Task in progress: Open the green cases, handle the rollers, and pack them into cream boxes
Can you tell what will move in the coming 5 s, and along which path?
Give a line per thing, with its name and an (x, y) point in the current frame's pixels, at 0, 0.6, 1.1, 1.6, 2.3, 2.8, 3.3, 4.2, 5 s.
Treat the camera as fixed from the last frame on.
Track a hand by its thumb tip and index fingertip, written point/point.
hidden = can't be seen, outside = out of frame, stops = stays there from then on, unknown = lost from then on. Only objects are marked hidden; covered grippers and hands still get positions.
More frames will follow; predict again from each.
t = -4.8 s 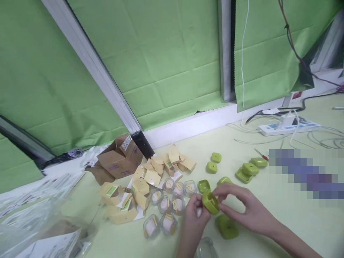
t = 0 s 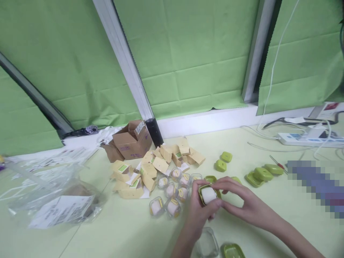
green case lid: (209, 195) (212, 206) (213, 203) (212, 196) (212, 251) (209, 239) hidden hidden hidden
white roller: (209, 194) (217, 206) (216, 203) (212, 196) hidden hidden hidden hidden hidden
clear plastic case cover: (207, 243) (207, 243) (207, 243) (207, 243) outside (201, 247) hidden hidden hidden
cream box with green label: (183, 146) (183, 146) (183, 146) (183, 146) (183, 146) (183, 146) (188, 135) (233, 199) (223, 192)
left hand: (219, 201)/(208, 187) (229, 216)/(218, 201) (226, 212)/(217, 199) (223, 205)/(210, 187) outside/(192, 230) (182, 203)/(179, 187) (194, 143)/(186, 132) (236, 205)/(224, 179) (221, 191)/(219, 179)
right hand: (221, 202)/(212, 191) (228, 212)/(226, 213) (230, 208)/(228, 206) (224, 215)/(218, 192) outside/(194, 244) (214, 255)/(197, 228) unknown

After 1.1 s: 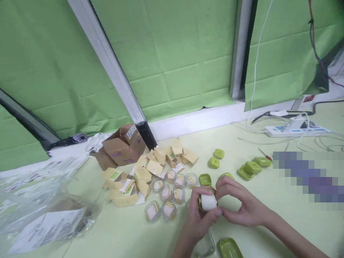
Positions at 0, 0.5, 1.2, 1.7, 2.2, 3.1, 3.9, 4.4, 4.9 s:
green case lid: (206, 202) (205, 195) (207, 250) (205, 239) hidden hidden hidden hidden hidden
white roller: (209, 202) (205, 196) hidden hidden hidden hidden hidden hidden hidden
clear plastic case cover: (205, 244) (205, 244) outside (197, 248) hidden hidden hidden hidden hidden
cream box with green label: (176, 147) (176, 147) (176, 147) (176, 147) (180, 136) (226, 195) (216, 189) (206, 183) (212, 186)
left hand: (218, 210)/(209, 198) (215, 203)/(203, 186) outside/(189, 231) (177, 205)/(173, 190) (185, 144)/(177, 134) (227, 202)/(216, 177) (213, 189)/(212, 177) (203, 185)/(201, 176) (208, 188)/(205, 182)
right hand: (222, 205)/(219, 204) (218, 213)/(210, 191) outside/(190, 245) (210, 253)/(193, 228) unknown

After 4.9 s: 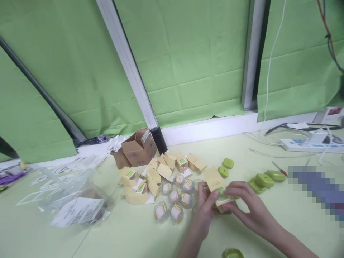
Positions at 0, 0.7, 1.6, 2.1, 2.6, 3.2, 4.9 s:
green case lid: (233, 254) (233, 254) (233, 254) outside (227, 256) (220, 200) (232, 234)
cream box with green label: (219, 192) (261, 224) (258, 226) (245, 157) stops
left hand: (215, 192)/(212, 187) (265, 248)/(252, 217) (266, 249)/(251, 211) outside/(235, 234) outside/(219, 238) (216, 205)/(211, 191) (223, 225)/(221, 230)
right hand: (227, 204)/(225, 194) (275, 243)/(267, 236) (264, 239)/(253, 217) (242, 152)/(244, 149) (205, 213)/(203, 214) (225, 203)/(221, 202) (233, 255)/(226, 224)

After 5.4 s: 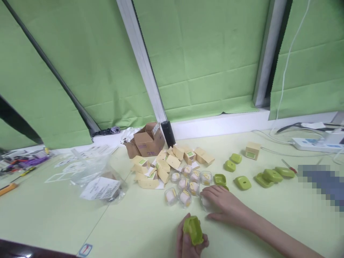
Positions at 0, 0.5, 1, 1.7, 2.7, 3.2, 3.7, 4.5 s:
green case lid: (234, 211) (231, 209) (229, 206) (224, 187) (224, 197) (223, 200) stops
white roller: (206, 200) (256, 202) (275, 201) (232, 189) (226, 196) (224, 198) (227, 199) (227, 203)
clear plastic case cover: (206, 200) (257, 204) (271, 201) stops
right hand: (210, 214)/(201, 197) (259, 195)/(243, 195) (263, 200)/(273, 197) (232, 194)/(234, 186) (236, 201)/(231, 193) (236, 202)/(231, 197) (236, 208)/(229, 193) (239, 204)/(237, 204)

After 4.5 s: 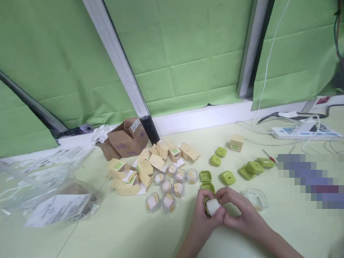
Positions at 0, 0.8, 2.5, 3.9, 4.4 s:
green case lid: (209, 208) (213, 206) hidden (230, 227) (270, 192)
white roller: (213, 206) (221, 206) (231, 223) (228, 220) (276, 186)
left hand: (223, 210)/(212, 202) (227, 216)/(213, 202) unknown
right hand: (225, 209)/(223, 210) (224, 211)/(220, 202) (230, 229)/(216, 223) (231, 238)/(217, 207) (272, 192)/(264, 180)

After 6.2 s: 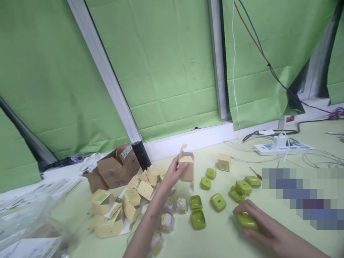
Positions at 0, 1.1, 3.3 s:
green case lid: (247, 221) (223, 219) (222, 202)
clear plastic case cover: (245, 228) (237, 240) hidden
cream box with green label: (186, 166) (199, 219) (210, 217)
left hand: (187, 165)/(189, 160) (183, 209)/(168, 196) (197, 220)/(193, 202)
right hand: (245, 230)/(234, 215) (219, 215)/(215, 220) (221, 196)/(216, 192)

